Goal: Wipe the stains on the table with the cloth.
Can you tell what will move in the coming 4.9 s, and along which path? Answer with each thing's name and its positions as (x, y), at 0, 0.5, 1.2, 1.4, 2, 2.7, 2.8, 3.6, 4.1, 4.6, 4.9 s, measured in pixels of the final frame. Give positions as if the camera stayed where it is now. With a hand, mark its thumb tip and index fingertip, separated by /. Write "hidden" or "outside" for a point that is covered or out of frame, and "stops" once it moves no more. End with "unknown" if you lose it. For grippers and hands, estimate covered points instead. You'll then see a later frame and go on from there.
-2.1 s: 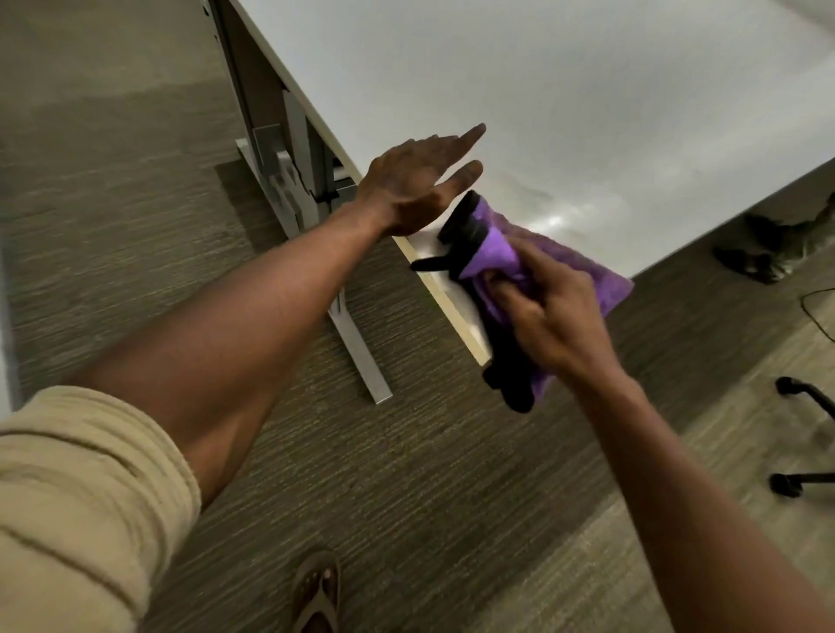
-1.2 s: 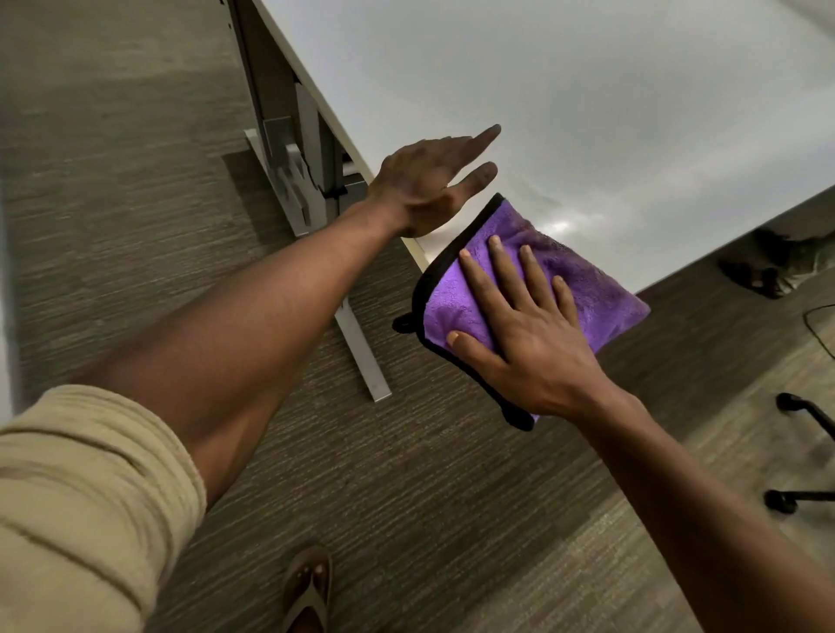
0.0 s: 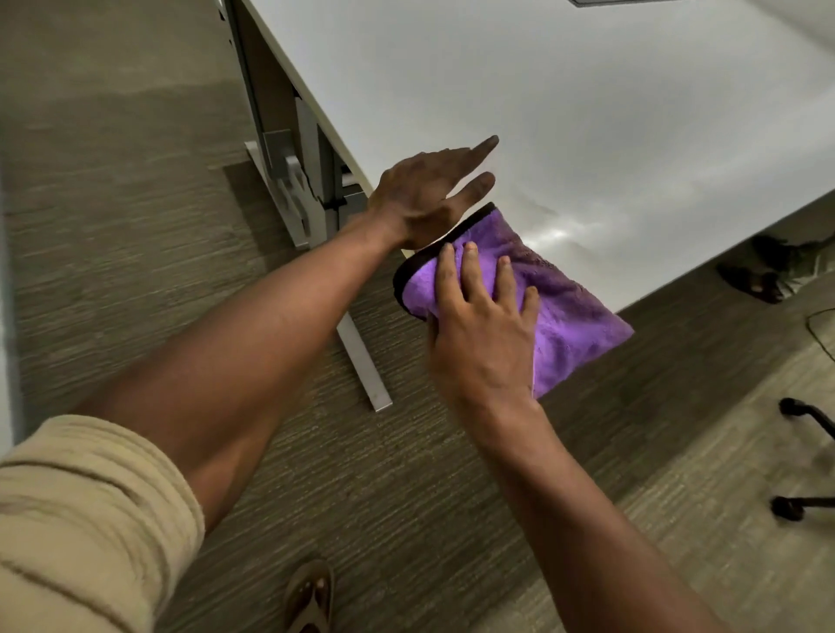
purple cloth with black trim: (511, 304) (511, 311) (504, 328) (523, 327) (501, 340) (522, 329) (514, 327) (506, 317) (550, 348) (509, 332) (513, 330)
right hand: (438, 311)/(456, 246) (432, 315)/(455, 248) (454, 349)/(450, 302) (458, 340)/(480, 287) (449, 385)/(438, 327) (468, 347)/(469, 307) (459, 338)/(462, 304) (434, 313)/(443, 266) (518, 376)/(522, 327) (446, 352)/(446, 285) (446, 355)/(466, 286)

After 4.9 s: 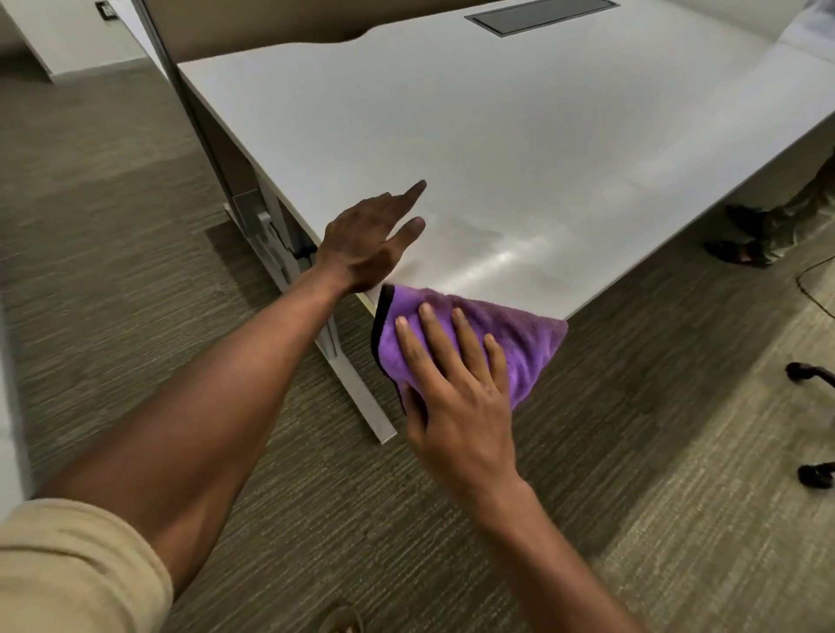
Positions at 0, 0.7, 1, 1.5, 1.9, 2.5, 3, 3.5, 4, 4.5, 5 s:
purple cloth with black trim: (463, 352) (471, 363) (457, 348) (453, 345) (475, 361) (457, 339) (458, 343) (454, 339) (471, 354) (477, 373) (464, 346)
right hand: (406, 386)/(412, 319) (413, 386)/(425, 322) (402, 369)/(412, 313) (393, 346)/(399, 297) (430, 343)/(437, 292) (383, 342)/(399, 281) (383, 336)/(399, 276) (392, 344)/(402, 291) (408, 374)/(422, 325) (450, 381)/(447, 332) (394, 358)/(401, 285)

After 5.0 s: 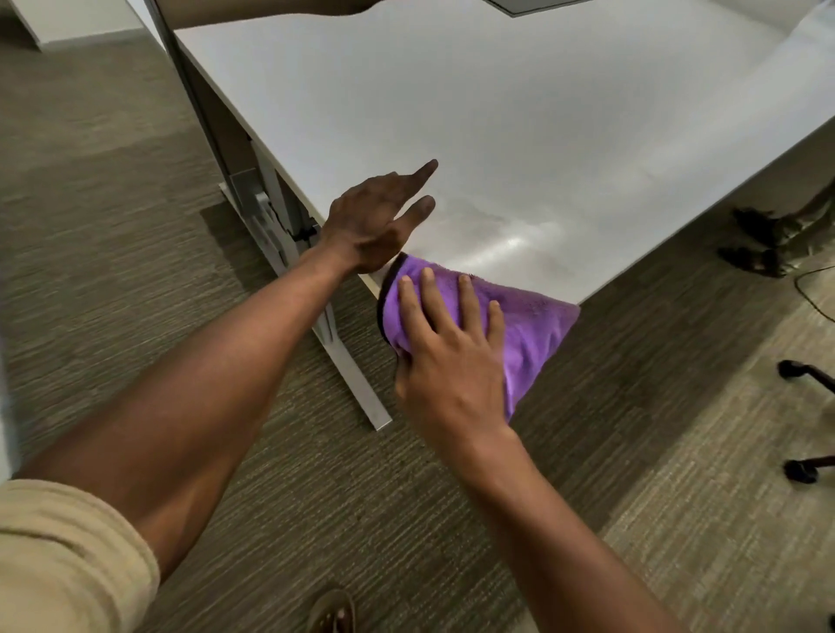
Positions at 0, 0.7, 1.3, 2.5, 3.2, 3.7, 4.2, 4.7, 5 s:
purple cloth with black trim: (472, 333) (520, 336) (468, 319) (482, 294) (489, 327) (469, 324) (494, 290) (517, 295) (491, 329)
left hand: (426, 199)/(430, 162) (426, 200)/(431, 162) (415, 180)/(423, 150) (420, 180)/(422, 145) (410, 168)/(409, 133) (411, 172)/(413, 135) (415, 177)/(414, 139) stops
right hand: (399, 343)/(409, 267) (493, 334)/(498, 285) (390, 294)/(402, 250) (403, 291)/(430, 232) (429, 330)/(443, 269) (409, 319)/(408, 258) (434, 282)/(431, 232) (469, 289)/(476, 244) (469, 308)/(522, 283)

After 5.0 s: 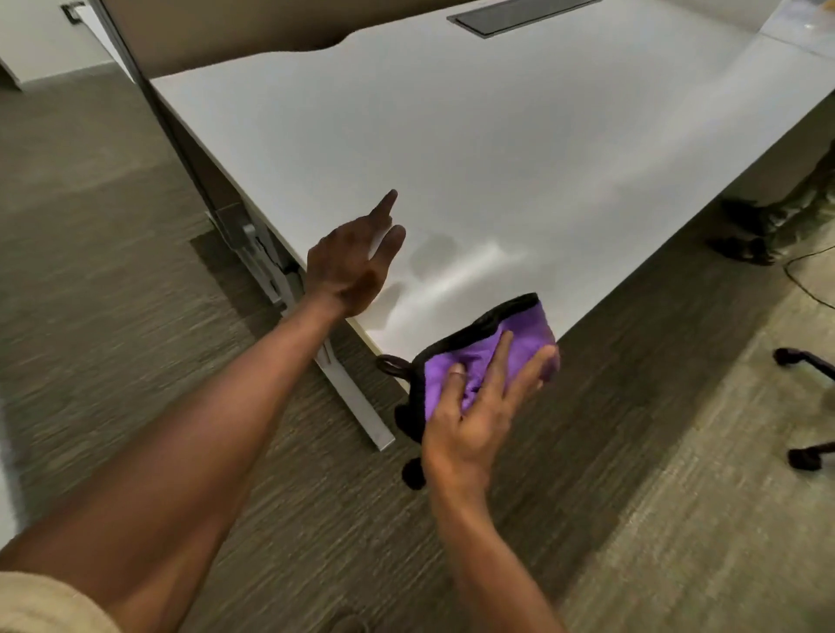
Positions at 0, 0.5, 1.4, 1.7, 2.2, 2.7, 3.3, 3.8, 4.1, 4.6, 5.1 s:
purple cloth with black trim: (480, 372) (474, 397) (509, 349) (457, 362) (462, 368) (451, 338) (474, 305) (487, 292) (502, 243) (525, 267) (508, 241)
left hand: (394, 224)/(389, 188) (397, 227)/(394, 192) (395, 225)/(395, 193) (397, 224)/(398, 193) (380, 199)/(392, 185) (391, 217)/(396, 198) (394, 228)/(392, 197) (397, 229)/(388, 189) (404, 227)/(383, 174) (407, 220)/(375, 169) (417, 236)/(406, 198)
right hand: (457, 354)/(507, 323) (434, 425)/(420, 358) (448, 326)/(461, 285) (379, 363)/(390, 300) (389, 381)/(406, 318) (402, 328)/(408, 284) (422, 297)/(424, 257) (440, 298)/(433, 259) (430, 227)/(445, 200) (481, 271)/(477, 233) (437, 237)/(453, 201)

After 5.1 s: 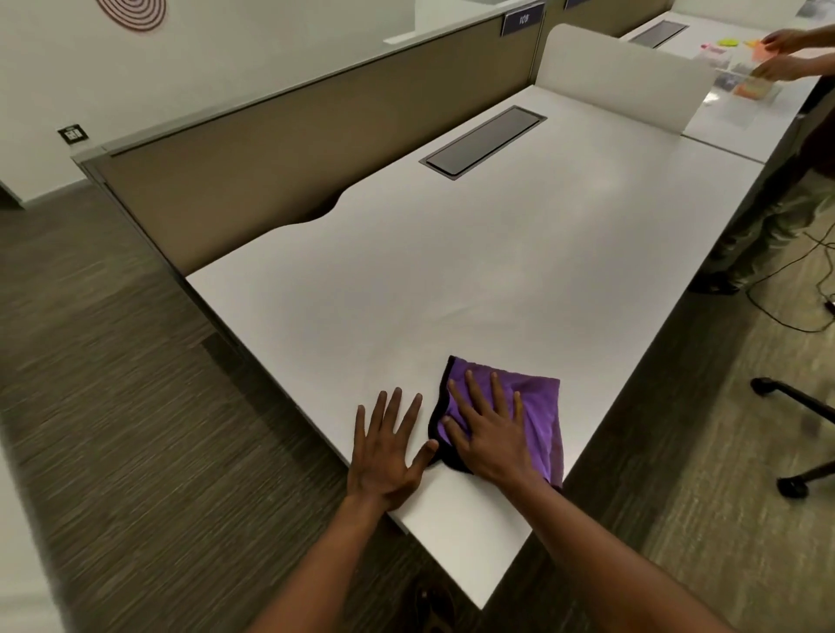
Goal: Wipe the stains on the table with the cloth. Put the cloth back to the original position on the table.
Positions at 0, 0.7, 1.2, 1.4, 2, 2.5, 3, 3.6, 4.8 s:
purple cloth with black trim: (500, 420) (455, 420) (457, 421) (460, 424) (451, 417) (413, 384) (302, 351) (238, 277) (228, 268)
left hand: (431, 438)/(416, 394) (405, 412)/(402, 379) (414, 417)/(412, 387) (413, 428)/(403, 391) (400, 414)/(384, 369) (387, 355)/(396, 331) (294, 315)/(296, 310) (205, 249)/(205, 236) (227, 292)/(216, 280)
right hand: (445, 423)/(452, 384) (439, 419)/(457, 395) (507, 432)/(521, 424) (497, 451)/(528, 438) (478, 430)/(508, 395) (416, 331)/(412, 295) (332, 325)/(336, 317) (253, 245)/(260, 250) (251, 279)/(266, 256)

